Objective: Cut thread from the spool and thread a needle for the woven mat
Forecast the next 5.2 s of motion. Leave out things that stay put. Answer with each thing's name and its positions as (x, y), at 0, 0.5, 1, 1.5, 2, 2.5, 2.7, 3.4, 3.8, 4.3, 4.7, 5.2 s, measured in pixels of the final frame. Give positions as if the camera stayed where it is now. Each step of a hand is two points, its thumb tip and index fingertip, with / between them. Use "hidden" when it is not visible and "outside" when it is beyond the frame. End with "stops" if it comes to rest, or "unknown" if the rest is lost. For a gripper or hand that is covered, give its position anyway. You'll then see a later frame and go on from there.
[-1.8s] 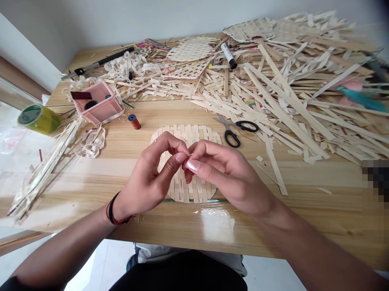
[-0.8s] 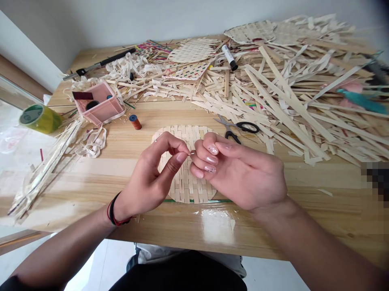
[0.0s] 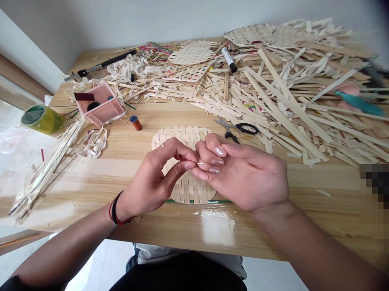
sewing needle: (198, 164) (196, 163) hidden hidden hidden (190, 158) stops
left hand: (197, 162)/(196, 167) (201, 163)/(194, 167) (197, 162)/(192, 167) (194, 163)/(192, 169) (192, 162)/(192, 168) (191, 159)/(187, 164) (191, 157)/(189, 164) (193, 159)/(191, 167) (193, 159)/(191, 166) (190, 159)/(190, 166) stops
right hand: (220, 142)/(226, 157) (218, 143)/(225, 157) (218, 144)/(224, 158) (219, 145)/(229, 162) (220, 145)/(226, 161) (192, 164)/(201, 179) (193, 164)/(199, 178) stops

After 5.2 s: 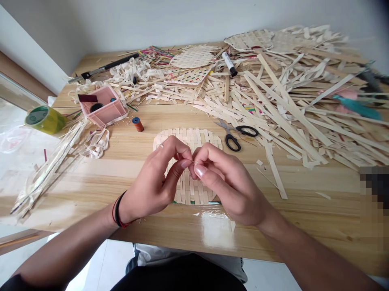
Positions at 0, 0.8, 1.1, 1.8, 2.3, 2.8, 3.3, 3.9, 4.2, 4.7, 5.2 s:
sewing needle: (193, 162) hidden hidden (190, 160) (190, 159) (191, 159) (191, 158) (192, 160) (190, 162) (183, 167) (191, 168)
left hand: (191, 160)/(191, 167) (190, 161)/(192, 167) (188, 160)/(191, 166) (184, 159)/(188, 164) (185, 158)/(188, 165) (189, 160)/(190, 165) (195, 162)/(194, 162) (191, 161)/(191, 166) (191, 160)/(189, 165) (186, 151)/(181, 162) (180, 143)/(172, 152)

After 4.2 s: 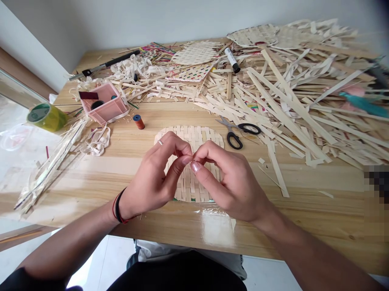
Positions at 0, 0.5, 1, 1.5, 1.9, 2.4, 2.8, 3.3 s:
sewing needle: (191, 159) (184, 164) (192, 166) (206, 140) (202, 141) (201, 143) (204, 143) hidden
length of thin red thread: hidden (187, 154) (186, 158) (190, 141) (190, 141) (189, 140) hidden hidden
left hand: (192, 157)/(190, 163) (187, 148)/(182, 159) (181, 140)/(173, 149) (177, 138)/(171, 145) (171, 144)/(176, 140) (165, 140)/(172, 142) (160, 140)/(167, 141) (160, 138)/(166, 136)
right hand: (193, 164)/(202, 175) (191, 165)/(198, 175) (194, 163)/(203, 172) (216, 140)/(223, 150) (211, 138)/(215, 145) (208, 139)/(212, 148) (209, 140)/(215, 149) (213, 139)/(221, 137)

